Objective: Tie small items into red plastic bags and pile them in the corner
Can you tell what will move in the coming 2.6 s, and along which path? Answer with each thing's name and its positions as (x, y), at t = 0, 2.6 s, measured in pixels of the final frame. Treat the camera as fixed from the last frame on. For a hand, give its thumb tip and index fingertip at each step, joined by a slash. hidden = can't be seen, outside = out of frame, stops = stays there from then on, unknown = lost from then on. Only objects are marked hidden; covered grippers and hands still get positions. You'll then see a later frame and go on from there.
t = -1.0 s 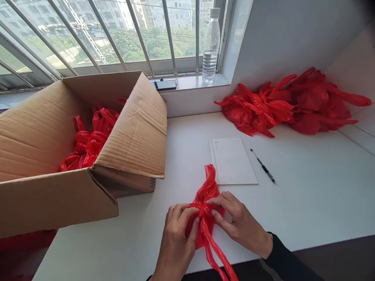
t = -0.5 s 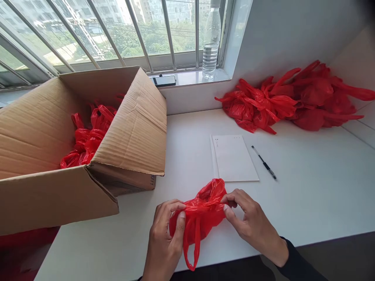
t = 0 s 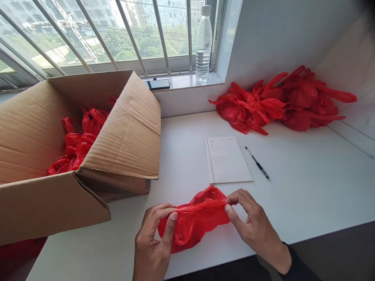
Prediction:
red plastic bag: (195, 221) (197, 234)
left hand: (176, 217)/(179, 215) (180, 229)/(180, 233)
right hand: (229, 205)/(227, 208) (204, 235)/(194, 220)

